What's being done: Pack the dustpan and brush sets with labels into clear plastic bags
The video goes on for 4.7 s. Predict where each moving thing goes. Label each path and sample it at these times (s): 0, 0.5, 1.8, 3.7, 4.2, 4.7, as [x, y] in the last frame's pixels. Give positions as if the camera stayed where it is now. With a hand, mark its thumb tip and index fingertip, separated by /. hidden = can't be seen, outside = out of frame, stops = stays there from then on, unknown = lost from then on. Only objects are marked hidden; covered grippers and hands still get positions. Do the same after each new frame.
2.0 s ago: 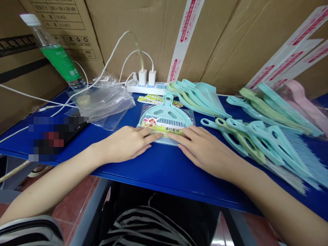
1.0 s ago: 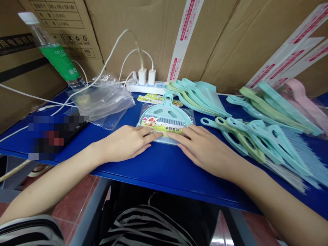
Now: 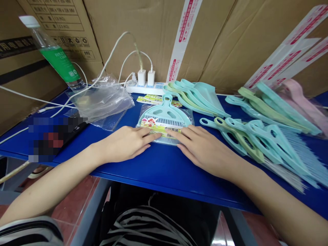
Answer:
bagged dustpan and brush set: [166, 121] [167, 121] [173, 118] hidden hidden outside
light blue hand brush: [290, 152] [290, 152] [290, 152] [278, 147] [240, 138] [233, 138]
pile of blue and green brushes: [253, 144] [253, 144] [253, 144] [260, 156] [231, 149] [226, 150]
left hand: [149, 145]/[159, 136] [150, 143]/[159, 136] [146, 137]/[144, 141] [249, 165]/[262, 138] [218, 160]/[227, 132] [215, 159]/[223, 130]
right hand: [177, 143]/[165, 135] [183, 142]/[173, 140] [193, 115]/[192, 102] unknown

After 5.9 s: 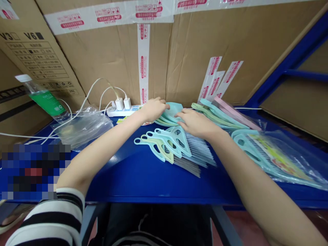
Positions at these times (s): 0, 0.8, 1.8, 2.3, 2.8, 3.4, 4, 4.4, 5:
light blue dustpan: [172, 110] [153, 101] [123, 135] [134, 151] [136, 157] [135, 157] [137, 156] [139, 160] [146, 170]
light blue hand brush: [188, 142] [182, 140] [193, 135] [196, 131] [140, 146] [134, 153] [135, 153] [136, 156] [142, 164]
pile of blue and green brushes: [169, 148] [169, 148] [169, 148] [169, 148] [169, 148] [169, 148] [191, 145] [195, 144] [195, 145]
left hand: [163, 111]/[167, 112] [139, 106]/[136, 110] [105, 137]/[109, 145] [119, 154]/[114, 165] [108, 130]/[106, 142] [116, 136]/[110, 147] [117, 146]/[116, 152] [120, 149]/[114, 157] [119, 158]/[124, 163]
right hand: [178, 121]/[173, 119] [156, 136]/[156, 133] [167, 140]/[167, 139] [162, 130]/[170, 131] [115, 144]/[117, 143] [119, 141]/[118, 140] [162, 138]/[155, 138] [158, 139]/[154, 134] [134, 182]/[122, 154]

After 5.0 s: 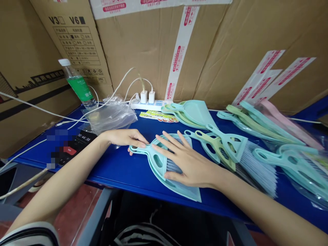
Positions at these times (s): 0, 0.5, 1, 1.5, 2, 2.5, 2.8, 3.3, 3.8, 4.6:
light blue dustpan: [173, 167] [174, 168] [173, 168] [173, 167] [173, 165] [168, 159] [163, 158] stops
light blue hand brush: [169, 160] [170, 161] [169, 161] [169, 160] [169, 159] [165, 154] [160, 153] stops
left hand: [150, 150]/[150, 155] [151, 148]/[152, 153] [150, 149]/[150, 156] [149, 149]/[148, 157] [150, 147]/[146, 156] [146, 142]/[142, 147] [142, 138]/[137, 143] [155, 124]/[158, 125] [170, 122]/[170, 121] [166, 119]/[166, 122]
right hand: [160, 176]/[149, 146] [161, 178]/[149, 149] [160, 178]/[150, 148] [162, 177]/[151, 147] [162, 175]/[153, 144] [165, 163]/[160, 138] [170, 157]/[164, 137] [166, 155]/[161, 137] [165, 155]/[160, 138] [169, 153]/[164, 139]

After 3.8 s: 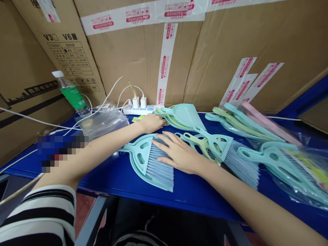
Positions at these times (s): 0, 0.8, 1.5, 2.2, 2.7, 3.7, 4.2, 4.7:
yellow-green paper label: [153, 121] [154, 122] [157, 156] [161, 159] stops
left hand: [161, 127]/[161, 125] [157, 124]/[158, 126] [150, 163]/[153, 169] [152, 173]/[156, 173] [150, 165]/[154, 166] [150, 157]/[151, 159] [151, 155]/[147, 159] [147, 154]/[146, 159]
right hand: [155, 159]/[151, 142] [158, 156]/[154, 143] [164, 149]/[158, 138] [164, 154]/[161, 142] [164, 154]/[162, 140] [171, 145]/[164, 140] stops

